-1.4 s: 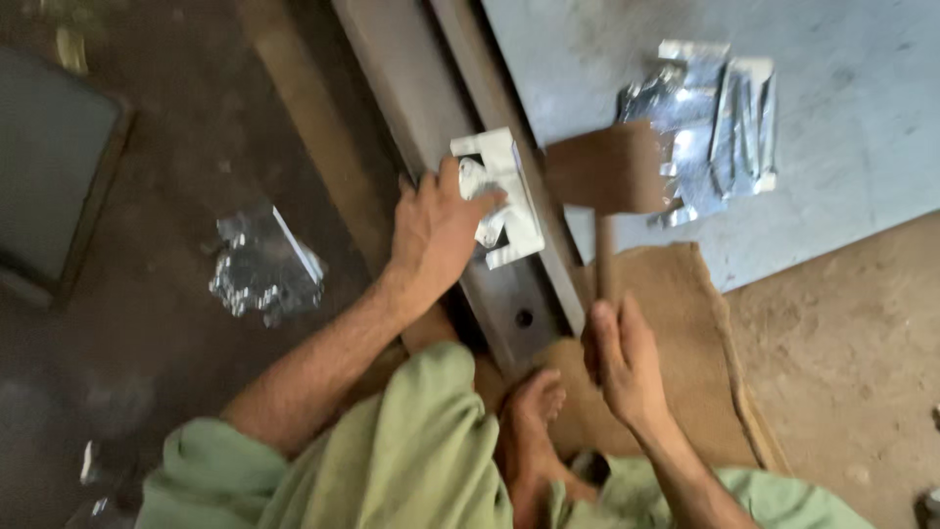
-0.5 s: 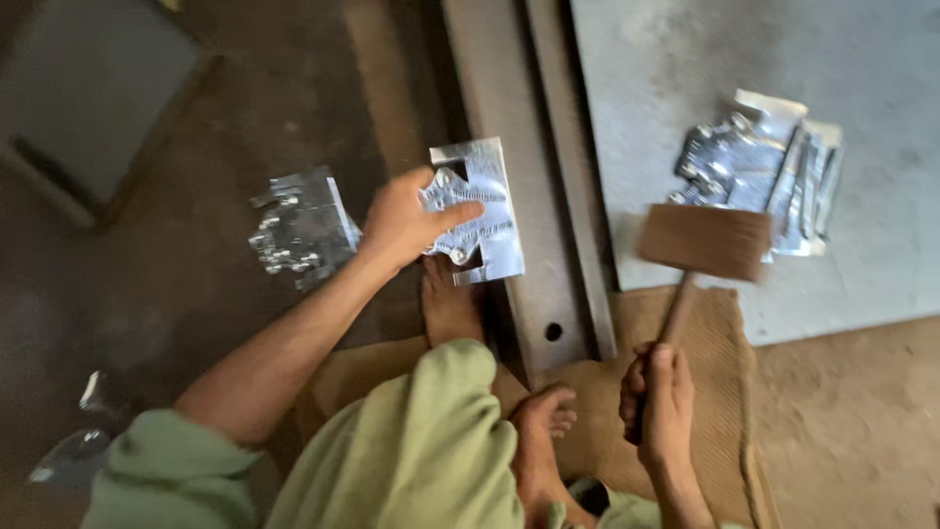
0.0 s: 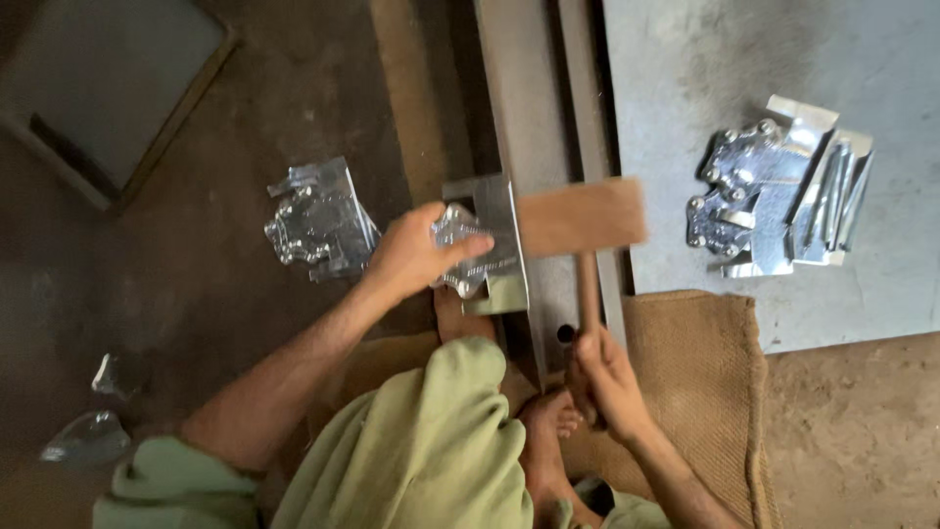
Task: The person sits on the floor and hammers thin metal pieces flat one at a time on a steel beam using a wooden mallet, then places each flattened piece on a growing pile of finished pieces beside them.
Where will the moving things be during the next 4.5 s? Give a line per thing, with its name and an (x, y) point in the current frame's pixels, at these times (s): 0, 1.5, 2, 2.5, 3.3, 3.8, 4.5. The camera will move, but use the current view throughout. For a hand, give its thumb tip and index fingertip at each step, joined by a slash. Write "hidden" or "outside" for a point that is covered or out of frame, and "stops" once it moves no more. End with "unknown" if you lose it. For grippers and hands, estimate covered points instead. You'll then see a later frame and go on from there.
wooden mallet: (582, 225) (745, 112) (624, 159) (650, 165) (632, 161) (691, 209) (672, 237)
shiny metal latch plate: (482, 245) (324, 234) stops
shiny metal latch plate: hidden (587, 212) (592, 222) (593, 224) (591, 234) (577, 215) (575, 215)
left hand: (487, 243)/(454, 230) (559, 260)/(602, 211) (550, 229)/(590, 210) (555, 227)/(587, 210) (554, 225)/(585, 209) (551, 219)/(575, 218) (551, 229)/(573, 223)
right hand: (602, 332)/(589, 360) (636, 236)/(659, 236) (618, 267)/(635, 279) (635, 270)/(629, 290) (630, 284)/(623, 306) (665, 318)/(639, 344) (662, 352)/(642, 382)

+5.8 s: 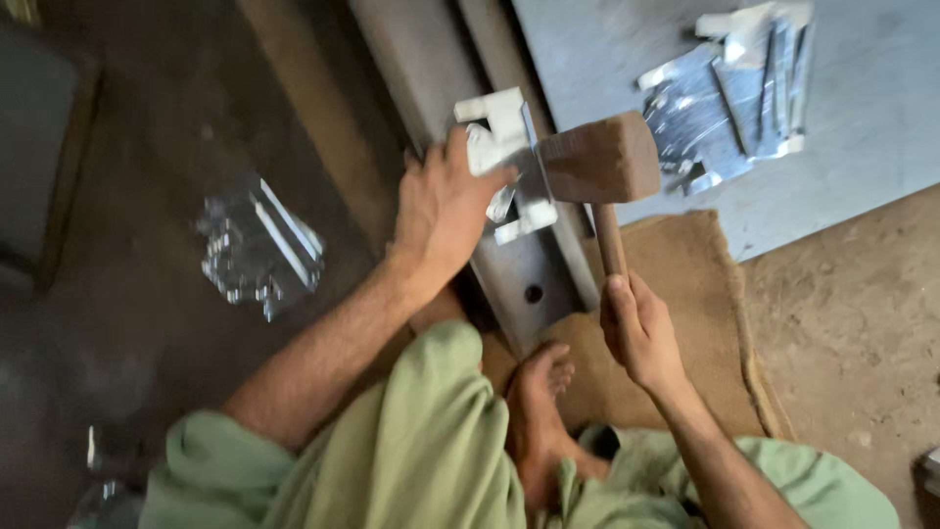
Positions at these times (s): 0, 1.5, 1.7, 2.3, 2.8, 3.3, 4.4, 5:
wooden mallet: (599, 168) (647, 186) (601, 111) (622, 213) (548, 191) (541, 167) (601, 46) (574, 99)
shiny metal latch plate: (507, 165) (505, 170) (506, 168) (513, 185) (418, 216) (424, 230) (243, 255) (243, 255)
shiny metal latch plate: (693, 118) (693, 118) (693, 118) (693, 118) (693, 118) (693, 118) (521, 185) (533, 181)
left hand: (484, 185)/(510, 169) (489, 190)/(505, 175) (483, 189)/(507, 177) (489, 199)/(504, 181) (412, 206)/(389, 217) (413, 220)/(398, 223) (495, 216)/(531, 173) (505, 216)/(528, 168)
right hand: (623, 287)/(613, 319) (622, 288)/(608, 316) (609, 258)/(595, 289) (627, 316)/(614, 345) (582, 296)/(575, 329) (564, 283)/(560, 309) (573, 195)/(590, 200) (571, 230)/(594, 244)

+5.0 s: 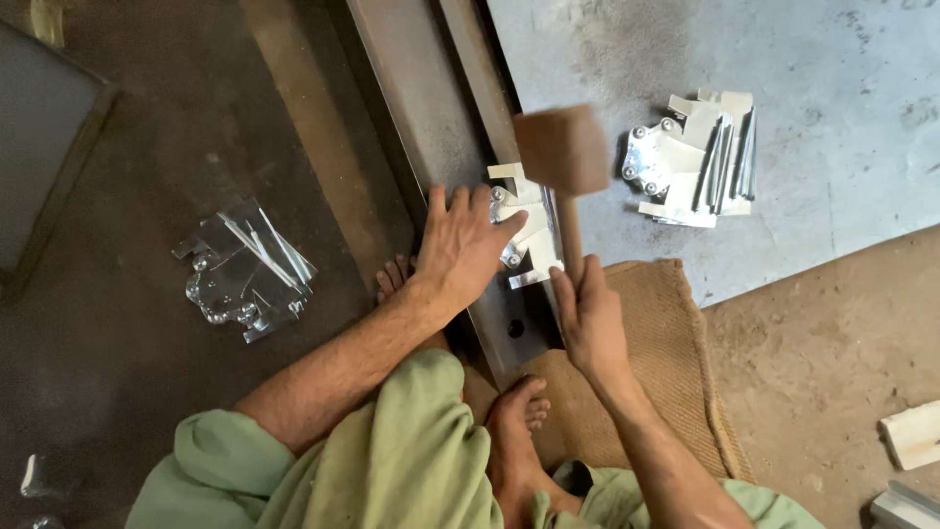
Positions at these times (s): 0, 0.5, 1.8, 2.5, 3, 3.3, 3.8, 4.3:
wooden mallet: (562, 159) (615, 180) (594, 193) (596, 191) (659, 241) (635, 269) (639, 230) (606, 179)
shiny metal latch plate: (524, 225) (502, 218) (500, 226) stops
left hand: (497, 255)/(520, 214) (475, 249)/(499, 216) (483, 276)/(504, 227) (465, 244)/(502, 225) (472, 267)/(505, 227) (473, 265)/(504, 229) (476, 265)/(504, 228) (471, 252)/(503, 228)
right hand: (556, 271)/(575, 284) (580, 294)/(587, 306) (604, 313)/(590, 342) (599, 303)/(586, 333) (618, 340)/(597, 383) (615, 364)/(597, 394) (602, 328)/(586, 358) (593, 303)/(578, 331)

